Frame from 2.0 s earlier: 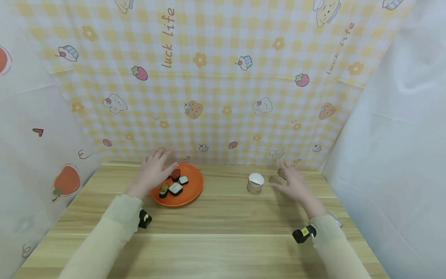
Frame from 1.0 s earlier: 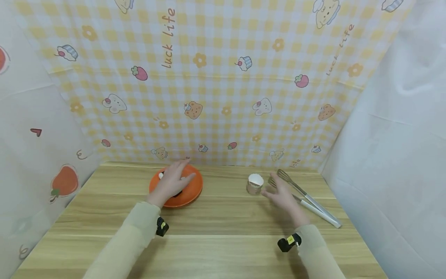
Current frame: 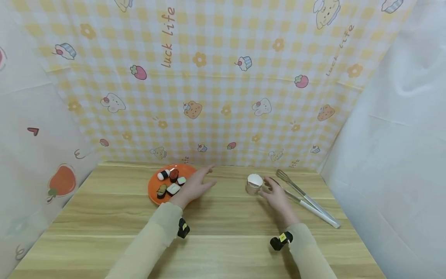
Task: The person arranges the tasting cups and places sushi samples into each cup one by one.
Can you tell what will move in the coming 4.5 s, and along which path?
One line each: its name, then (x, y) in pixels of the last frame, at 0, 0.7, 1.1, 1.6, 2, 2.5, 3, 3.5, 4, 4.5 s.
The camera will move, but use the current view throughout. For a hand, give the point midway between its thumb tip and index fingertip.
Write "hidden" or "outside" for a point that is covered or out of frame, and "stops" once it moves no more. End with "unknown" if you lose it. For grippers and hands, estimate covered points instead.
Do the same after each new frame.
left hand: (214, 172) (226, 175) (233, 177) (238, 178) (242, 180) (244, 183) (243, 183) (243, 183) (243, 187) (241, 191)
right hand: (259, 185) (256, 185) (254, 185) (252, 184) (251, 184) (251, 185) (248, 186) (247, 186) (246, 188) (245, 190)

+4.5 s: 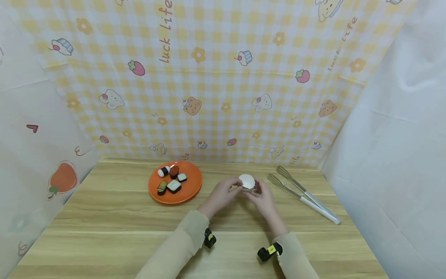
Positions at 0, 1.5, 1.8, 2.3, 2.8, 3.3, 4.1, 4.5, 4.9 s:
stack of paper cups: (247, 184) (244, 189) stops
brown paper cup: hidden (244, 188) (244, 187) (244, 184) (243, 180) (236, 175) (225, 172) (222, 172) (220, 175)
left hand: (241, 188) (237, 194) (238, 193) (237, 189) (237, 185) (230, 181) (219, 177) (217, 177) (215, 179)

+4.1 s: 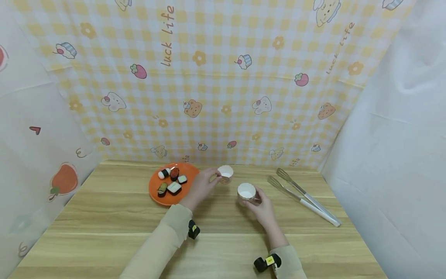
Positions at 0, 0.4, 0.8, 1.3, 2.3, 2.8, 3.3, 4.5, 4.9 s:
brown paper cup: (225, 174) (222, 174) (220, 176) (218, 179) (217, 182) stops
left hand: (220, 179) (217, 179) (215, 181) (214, 183) (213, 186) (213, 186) (212, 183) (221, 180) (223, 181)

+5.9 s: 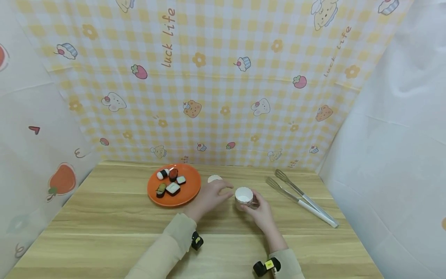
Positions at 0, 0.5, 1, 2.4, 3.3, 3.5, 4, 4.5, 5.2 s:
patterned white paper cup: hidden hidden hidden (243, 196) (243, 193) (243, 192) (242, 186) (240, 181) (237, 177)
left hand: (231, 191) (235, 199) (237, 200) (235, 202) (234, 199) (235, 197) (234, 193) (233, 187) (231, 183)

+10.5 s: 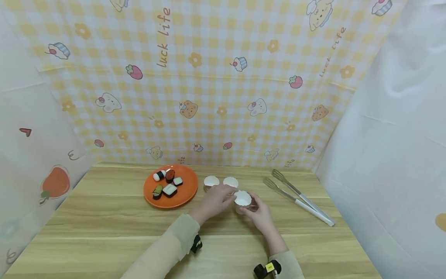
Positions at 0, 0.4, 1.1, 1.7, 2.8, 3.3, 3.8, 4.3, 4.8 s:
left hand: (235, 195) (237, 199) (237, 205) (236, 208) (234, 208) stops

